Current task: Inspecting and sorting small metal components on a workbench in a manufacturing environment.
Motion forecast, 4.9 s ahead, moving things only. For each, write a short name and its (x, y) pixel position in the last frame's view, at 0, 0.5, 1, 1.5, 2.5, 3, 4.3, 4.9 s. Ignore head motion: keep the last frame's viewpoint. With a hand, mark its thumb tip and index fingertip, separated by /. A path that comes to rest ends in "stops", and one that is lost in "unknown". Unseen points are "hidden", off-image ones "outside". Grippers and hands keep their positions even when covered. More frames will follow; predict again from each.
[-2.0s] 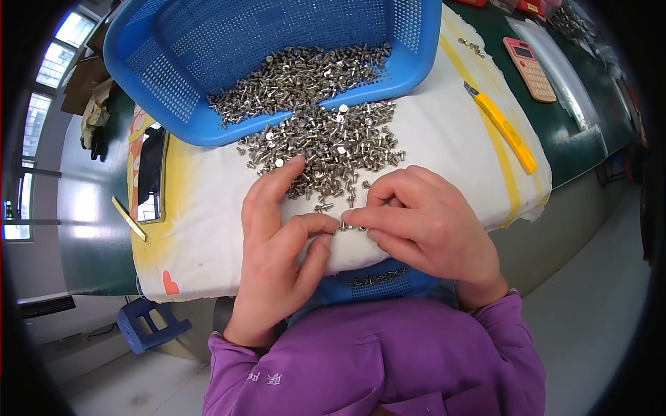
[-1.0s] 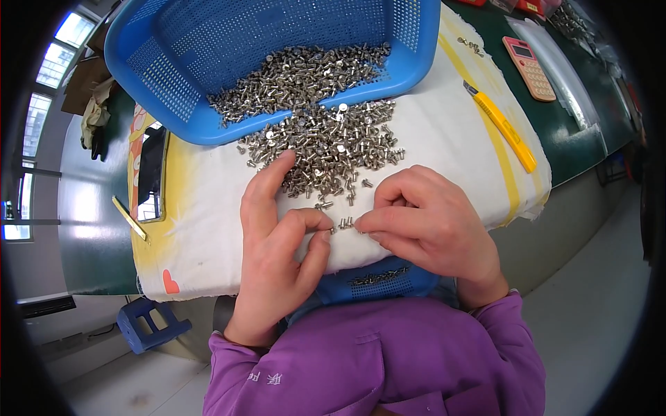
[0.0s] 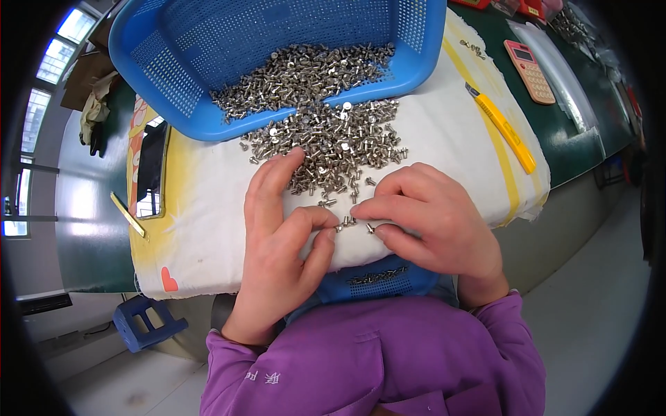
small bunch of silver screws: (350, 223) (365, 251) hidden hidden hidden hidden hidden hidden
small bunch of silver screws: (327, 202) (327, 202) (330, 208) (332, 218) (328, 222) (327, 222) hidden hidden
left hand: (320, 229)/(325, 221) (336, 254)/(347, 246) (329, 224)/(318, 202) (316, 226)/(316, 213) (306, 228)/(306, 218) (298, 227)/(306, 218) (336, 229)/(330, 203) (336, 228)/(343, 204)
right hand: (382, 226)/(365, 217) (384, 244)/(369, 237) (360, 216)/(359, 197) (359, 219)/(360, 213) unknown

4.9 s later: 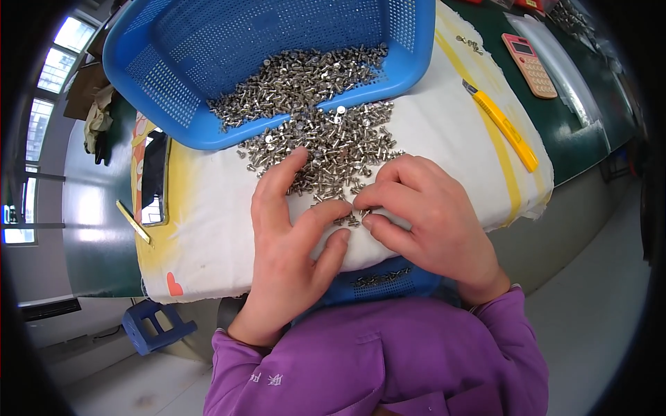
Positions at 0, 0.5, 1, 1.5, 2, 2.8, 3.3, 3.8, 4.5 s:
small bunch of silver screws: (354, 218) (350, 218) (354, 219) (350, 224) (355, 217) (359, 215) (357, 216) (371, 219) (376, 223)
left hand: (335, 232)/(341, 208) (335, 229)/(333, 209) (333, 233)/(334, 223) (339, 236)/(335, 223) (340, 238)/(331, 226) (335, 239)/(346, 218) (332, 240)/(346, 221) (335, 242)/(354, 217) (334, 245)/(361, 212)
right hand: (372, 220)/(367, 204) (370, 225)/(373, 203) (374, 218)/(369, 206) (370, 232)/(364, 223) (378, 216)/(376, 201) (375, 219)/(380, 209) (382, 218)/(371, 212) (391, 222)/(379, 212) (400, 228)/(387, 217)

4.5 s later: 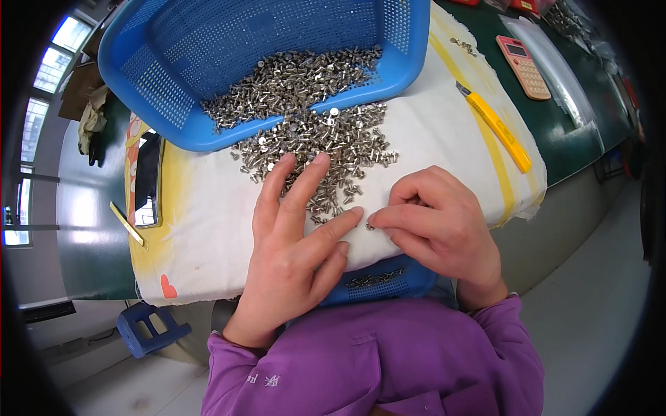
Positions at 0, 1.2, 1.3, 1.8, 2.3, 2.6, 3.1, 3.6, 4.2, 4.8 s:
small bunch of silver screws: (369, 225) (360, 273) hidden hidden hidden hidden hidden hidden hidden hidden
small bunch of silver screws: hidden hidden (331, 211) (340, 212) (329, 214) (325, 217) (325, 222) (322, 225) (342, 237) (362, 266)
left hand: (328, 247)/(354, 213) (340, 277)/(343, 263) (330, 252)/(324, 235) (326, 232)/(326, 211) (312, 232)/(314, 215) (304, 229)/(307, 219) (305, 235)/(311, 219) (302, 234)/(306, 223) (318, 243)/(322, 231) (335, 274)/(349, 263)
right hand: (393, 229)/(380, 219) (387, 267)/(363, 265) (381, 245)/(360, 235) (362, 213)/(359, 202) (368, 217)/(343, 204) (369, 218)/(338, 210) (364, 223)/(336, 215) (365, 227)/(332, 216) (372, 231)/(344, 223) (379, 251)/(361, 250)

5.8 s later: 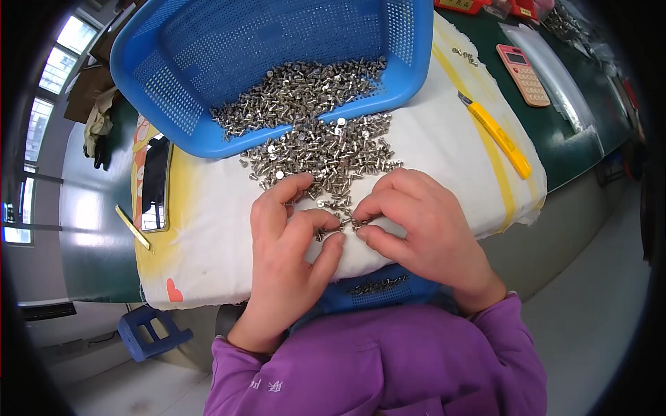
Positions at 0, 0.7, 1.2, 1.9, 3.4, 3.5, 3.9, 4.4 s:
left hand: (332, 239)/(331, 220) (329, 238)/(334, 225) (332, 239)/(333, 228) (324, 241)/(327, 230) (319, 240)/(325, 233) (319, 240)/(326, 233) (308, 245)/(309, 229) (319, 250)/(303, 226)
right hand: (367, 229)/(365, 214) (371, 235)/(366, 226) (362, 240)/(358, 228) (384, 218)/(369, 208) (382, 230)/(363, 223) (382, 229)/(362, 222) (381, 233)/(358, 226) (383, 233)/(353, 228)

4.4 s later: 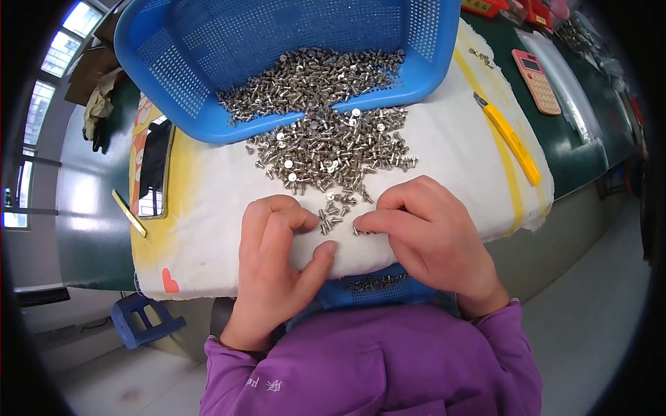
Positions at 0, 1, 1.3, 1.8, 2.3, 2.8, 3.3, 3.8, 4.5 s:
small bunch of silver screws: (331, 217) (337, 217) (335, 219) (343, 219) (349, 220) (352, 217) (345, 222) (346, 226) (356, 225)
left hand: (324, 246)/(310, 220) (338, 229)/(329, 208) (335, 230)/(328, 214) (335, 229)/(333, 212) (338, 234)/(340, 214) (331, 233)/(342, 216) (334, 231)/(333, 218) (336, 233)/(333, 221) (336, 242)/(342, 222)
right hand: (392, 232)/(362, 224) (378, 213)/(371, 196) (373, 218)/(367, 206) (367, 227)/(366, 214) (367, 225)/(372, 213) (368, 214)/(372, 204) (370, 212)/(367, 203) (373, 226)/(370, 215) (398, 220)/(373, 217)

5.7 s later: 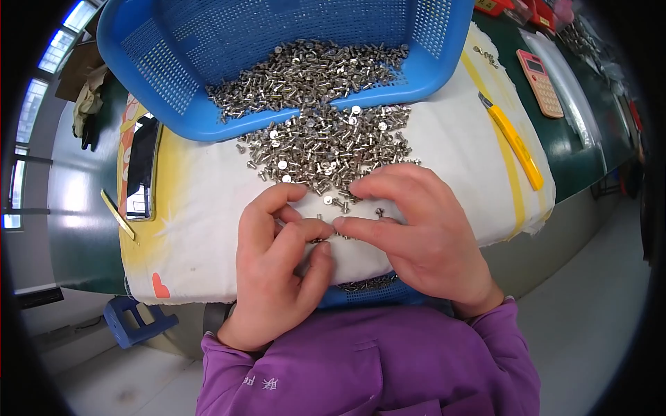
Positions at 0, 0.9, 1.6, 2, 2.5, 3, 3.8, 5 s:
small bunch of silver screws: (341, 234) (354, 237) (368, 279) hidden hidden hidden hidden hidden
small bunch of silver screws: hidden hidden (322, 235) (317, 233) (332, 240) (337, 240) (322, 246) (334, 244)
left hand: (317, 246)/(324, 229) (323, 252)/(335, 237) (338, 274)/(350, 263) (316, 248)/(301, 227) (322, 258)/(319, 238) (316, 253)/(315, 235) (302, 257)/(300, 240) (309, 249)/(312, 233)
right hand: (380, 233)/(348, 221) (400, 231)/(367, 229) (383, 261)/(377, 256) (382, 223)/(389, 208) (358, 239)/(351, 224) (348, 258)/(349, 234) (347, 262)/(337, 242) (349, 258)/(340, 235)

